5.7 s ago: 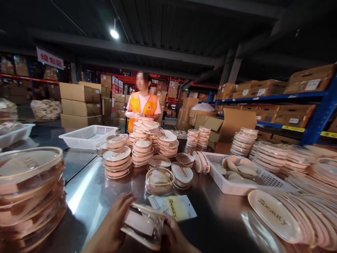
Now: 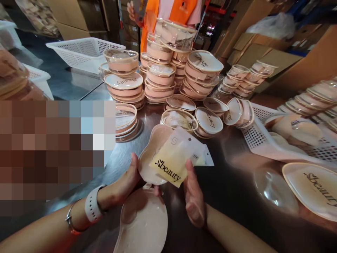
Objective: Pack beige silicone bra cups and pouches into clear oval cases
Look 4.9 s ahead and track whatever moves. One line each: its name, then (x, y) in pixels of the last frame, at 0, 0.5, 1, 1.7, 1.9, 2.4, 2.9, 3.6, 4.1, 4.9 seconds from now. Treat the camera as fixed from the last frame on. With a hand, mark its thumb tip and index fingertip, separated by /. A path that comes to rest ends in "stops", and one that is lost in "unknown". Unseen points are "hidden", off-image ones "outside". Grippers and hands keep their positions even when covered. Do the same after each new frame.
clear oval case with branded lid: (123, 121) (123, 121) (123, 121) (123, 121) (123, 121) (123, 121) (123, 121) (116, 118) (129, 129) (166, 170)
beige silicone bra cups: (148, 186) (148, 188) (148, 191) (148, 191) (148, 191) (145, 183) (163, 159) (176, 189) (209, 161) (169, 152)
yellow and white branded pouch: hidden hidden (171, 160) (162, 160) (162, 160) (154, 151) hidden hidden hidden hidden
left hand: (135, 150)/(164, 183) (137, 150)/(167, 185) (140, 152)/(167, 186) (152, 161)/(164, 174) (153, 164)/(162, 172) (150, 161)/(157, 165) unknown

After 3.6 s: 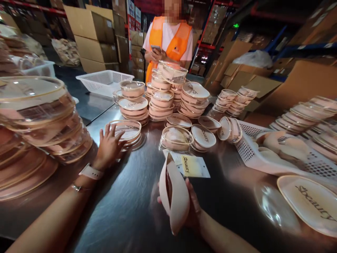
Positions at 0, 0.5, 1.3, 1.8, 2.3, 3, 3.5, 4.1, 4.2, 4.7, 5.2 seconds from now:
clear oval case with branded lid: (127, 133) (137, 141) (165, 169) (166, 168) (167, 170) (154, 166) (97, 128) stops
clear oval case with branded lid: (177, 138) (177, 138) (177, 138) (177, 138) (177, 138) (177, 138) (177, 138) (169, 143) (167, 145) (170, 161) (169, 168)
beige silicone bra cups: (174, 193) (198, 166) (168, 160) hidden hidden hidden hidden hidden hidden hidden hidden
left hand: (126, 141)/(128, 134) (131, 143)/(135, 141) (156, 174)/(159, 150) (156, 171)/(143, 142) (160, 181)/(152, 148) (165, 184)/(172, 176) (110, 135)/(115, 126) (159, 143)/(155, 135) (160, 143)/(158, 135) (151, 171)/(168, 174) (158, 175)/(158, 149)
right hand: (186, 180)/(158, 188) (194, 180)/(203, 155) (185, 175)/(180, 158) (180, 172)/(170, 171) (187, 174)/(182, 187) (163, 183)/(159, 188) (189, 155)/(190, 142) (182, 155)/(175, 152) (181, 158)/(175, 155) (196, 172)/(195, 154) (189, 166)/(166, 170)

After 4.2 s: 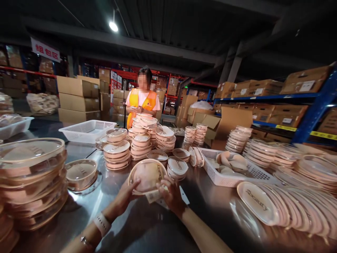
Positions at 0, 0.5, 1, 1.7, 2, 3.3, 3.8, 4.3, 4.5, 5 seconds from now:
clear oval case with branded lid: (148, 179) (151, 191) (151, 196) (149, 192) (149, 193) (150, 191) (154, 194) (154, 202) (147, 198) (136, 182)
beige silicone bra cups: hidden hidden hidden hidden hidden (152, 193) (154, 199) (156, 208) (147, 203) (164, 191)
yellow and white branded pouch: hidden hidden hidden hidden hidden (145, 200) (147, 204) (149, 212) (143, 203) (149, 192)
left hand: (141, 176)/(139, 171) (135, 204)/(149, 200) (142, 209)/(140, 182) (134, 199)/(142, 189) unknown
right hand: (160, 188)/(155, 186) (170, 193)/(169, 180) (165, 191)/(148, 202) (169, 197)/(166, 196) (169, 198)/(167, 200) (163, 193)/(163, 199) (163, 199)/(159, 194) unknown

